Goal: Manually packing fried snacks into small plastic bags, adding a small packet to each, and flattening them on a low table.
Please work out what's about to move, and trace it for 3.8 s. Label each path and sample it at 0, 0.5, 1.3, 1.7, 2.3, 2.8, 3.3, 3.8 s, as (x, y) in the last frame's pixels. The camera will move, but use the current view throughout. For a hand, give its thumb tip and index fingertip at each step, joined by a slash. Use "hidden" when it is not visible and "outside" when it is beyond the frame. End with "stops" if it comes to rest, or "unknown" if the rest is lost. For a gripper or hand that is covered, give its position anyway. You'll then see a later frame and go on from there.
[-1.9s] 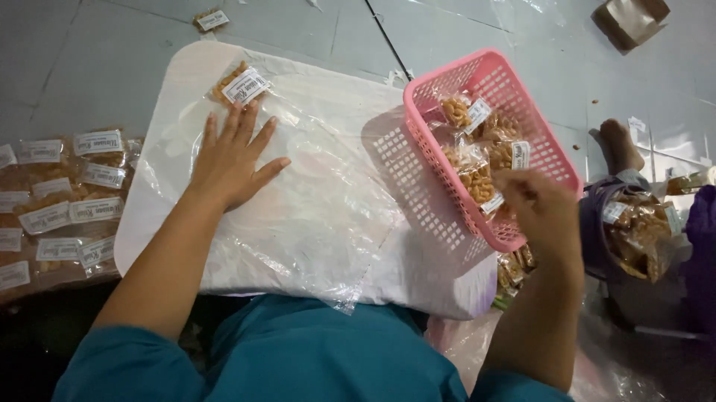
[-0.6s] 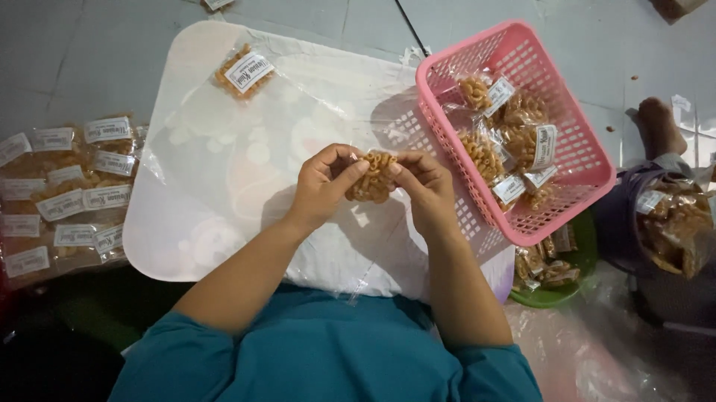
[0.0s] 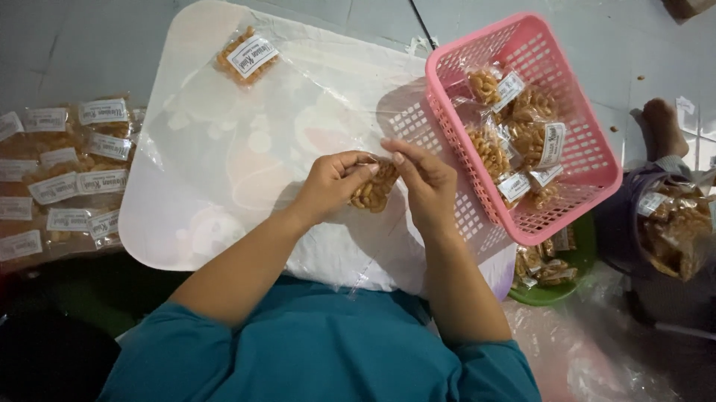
small labelled snack packet: (374, 184) (353, 181) (388, 160) (383, 163) (439, 200) (421, 212) (379, 198) hidden
large clear plastic bag: (294, 159) (294, 159) (294, 159) (294, 159) (294, 159) (292, 153) (287, 155) (280, 153)
left hand: (375, 167)/(381, 165) (346, 147)/(360, 153) (371, 160)/(373, 158) (368, 161)/(369, 160) (382, 216)/(375, 168) (369, 192)/(379, 168) (369, 187)/(381, 162) (369, 185)/(384, 160)
right hand: (392, 158)/(390, 142) (363, 179)/(356, 163) (394, 163)/(405, 140) (398, 163)/(407, 134) (444, 206)/(465, 177) (428, 216)/(445, 193) (384, 201)/(397, 187) (376, 233)/(367, 209)

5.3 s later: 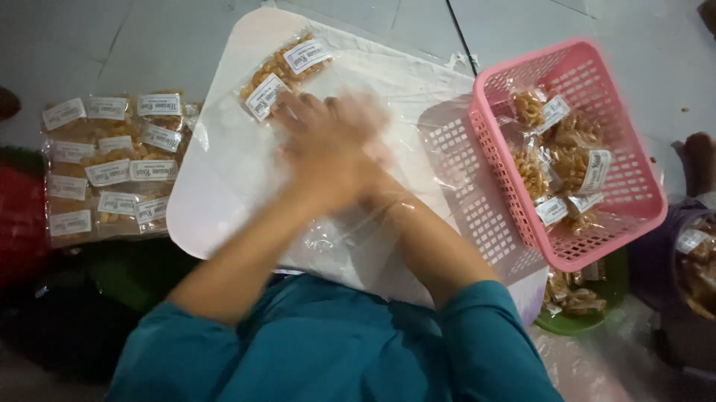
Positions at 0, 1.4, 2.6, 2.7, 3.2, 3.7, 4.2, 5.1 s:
small labelled snack packet: (265, 94) (317, 92) stops
small labelled snack packet: (584, 170) (584, 170) (629, 179) (622, 183) (421, 175) (414, 159) (416, 179) (414, 180)
large clear plastic bag: (336, 168) (366, 169) stops
left hand: (382, 158)/(377, 123) (358, 119)/(340, 78) (407, 175)/(398, 132) (414, 178)/(407, 132) (432, 186)/(428, 170) (427, 177)/(421, 147) (405, 156)/(420, 160) (407, 157)/(420, 161)
right hand: (333, 132)/(287, 108) (541, 195)/(546, 177) (595, 187)/(636, 164) (583, 190)/(628, 154) (417, 198)/(447, 157) (411, 193)/(425, 172) (415, 197)/(427, 173) (409, 203)/(419, 185)

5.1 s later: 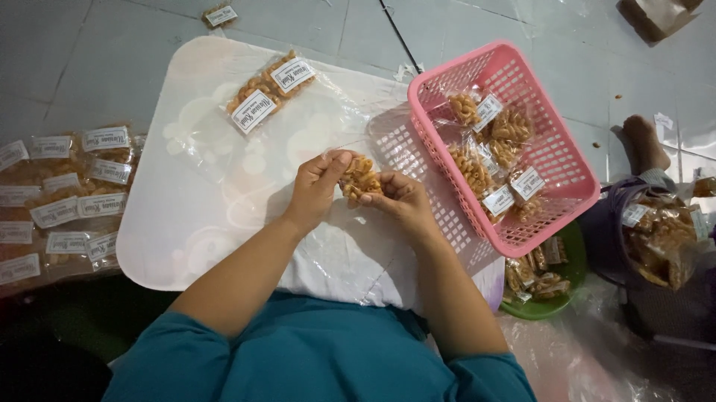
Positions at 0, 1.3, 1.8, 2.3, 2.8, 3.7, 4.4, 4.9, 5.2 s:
small labelled snack packet: (358, 179) (363, 199) (361, 201) (342, 198) (376, 179) (432, 231) (381, 216) (319, 203) (278, 194)
large clear plastic bag: (311, 174) (311, 174) (311, 174) (311, 174) (311, 174) (311, 174) (298, 168) (294, 167) (293, 173)
left hand: (346, 157)/(360, 160) (368, 184)/(368, 181) (360, 177)/(367, 177) (341, 168)/(353, 159) (368, 186)/(365, 177) (378, 246)/(376, 203) (373, 226)/(379, 195) (377, 227)/(386, 192) (381, 231)/(388, 196)
right hand: (357, 201)/(365, 183) (381, 177)/(377, 169) (379, 181)/(375, 168) (333, 220)/(336, 184) (400, 172)/(402, 156) (435, 242)/(452, 221) (382, 225)/(395, 208) (376, 244)/(365, 227) (330, 233)/(304, 204)

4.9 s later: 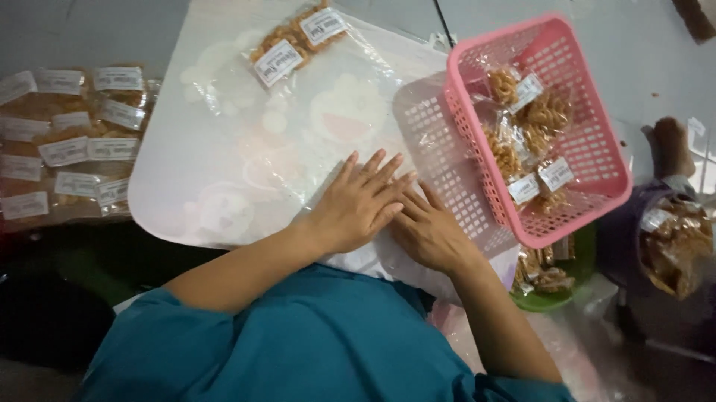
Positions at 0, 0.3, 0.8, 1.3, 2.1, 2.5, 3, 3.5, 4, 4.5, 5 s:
small labelled snack packet: (346, 175) (308, 161) (255, 130) (234, 103) (229, 83) (237, 91) stops
small labelled snack packet: (548, 109) (548, 109) (548, 109) (548, 109) (548, 109) (548, 109) (548, 109) (573, 106) (445, 161) (407, 173) (397, 169)
large clear plastic bag: (321, 134) (320, 140) (319, 138) (324, 141) (326, 148) stops
left hand: (401, 209)/(413, 173) (404, 213)/(415, 177) (406, 214)/(421, 176) (408, 214)/(427, 176) (313, 109)/(301, 66) (318, 119)/(308, 74) (558, 335)/(621, 302) (554, 263)/(615, 197) (432, 186)/(425, 161) (409, 202)/(414, 175) (406, 165)/(409, 161)
right hand: (393, 226)/(384, 207) (348, 209)/(325, 175) (304, 182)/(273, 140) (276, 154)/(254, 119) (274, 159)/(264, 118) (387, 229)/(376, 184) (570, 179)/(571, 150) (589, 125)/(597, 101) (486, 155)/(503, 135) (441, 150)/(456, 128) (435, 148)/(448, 125)

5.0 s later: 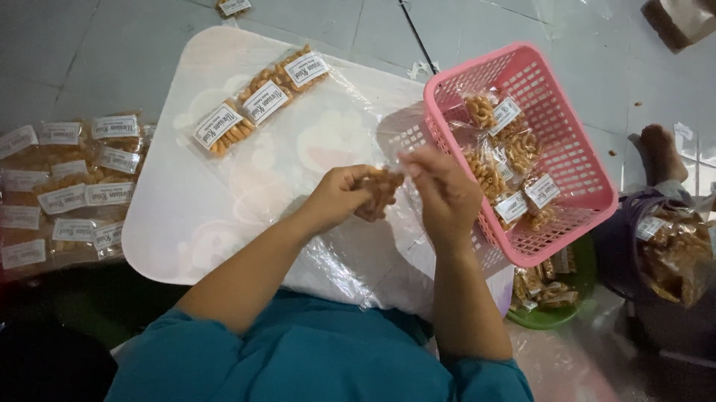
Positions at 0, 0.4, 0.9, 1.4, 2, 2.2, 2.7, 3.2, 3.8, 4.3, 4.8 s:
small labelled snack packet: (378, 190) (365, 184) (377, 185) (380, 198) (367, 188) (358, 187) (397, 193) (411, 193) (400, 255) (402, 222) (401, 242)
left hand: (388, 185)/(390, 181) (362, 152)/(373, 173) (367, 167)/(379, 171) (370, 171)/(372, 164) (365, 169)/(372, 179) (362, 164)/(367, 177) (383, 185)/(384, 180) (403, 209)/(399, 195) (398, 250)/(401, 251) (395, 216)/(400, 211) (396, 223)/(402, 229)
right hand: (411, 167)/(421, 145) (366, 194)/(356, 187) (402, 174)/(414, 152) (400, 172)/(408, 159) (377, 199)/(371, 198) (367, 211)/(360, 200) (420, 191)/(430, 171) (437, 198)/(442, 195) (424, 263)/(425, 253) (445, 226)/(439, 215) (421, 240)/(420, 225)

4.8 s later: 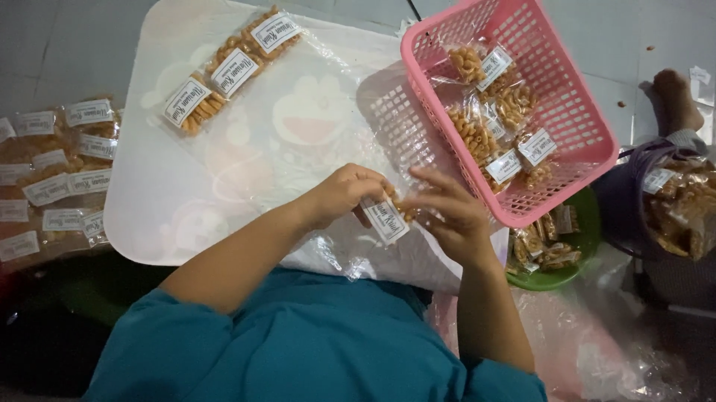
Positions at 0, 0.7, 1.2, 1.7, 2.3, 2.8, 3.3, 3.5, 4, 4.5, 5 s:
small labelled snack packet: (390, 216) (435, 207) (433, 201) (437, 202) (365, 132) (313, 81) (292, 57) (297, 56) (310, 51) stops
left hand: (383, 196)/(390, 202) (393, 206)/(392, 160) (393, 201)/(394, 164) (388, 187)/(398, 165) (389, 180)/(400, 155) (397, 182)/(409, 152) (393, 181)/(406, 157) (352, 118)/(354, 90) (325, 99)/(320, 57) (357, 122)/(350, 81) (366, 124)/(359, 82)
right hand: (409, 212)/(407, 196) (452, 218)/(447, 217) (450, 213)/(443, 213) (453, 217)/(445, 219) (375, 195)/(371, 171) (313, 137)/(325, 98) (287, 126)/(307, 78) (313, 100)/(327, 87) (356, 174)/(350, 135) (501, 114)/(507, 101) (471, 87)/(487, 62)

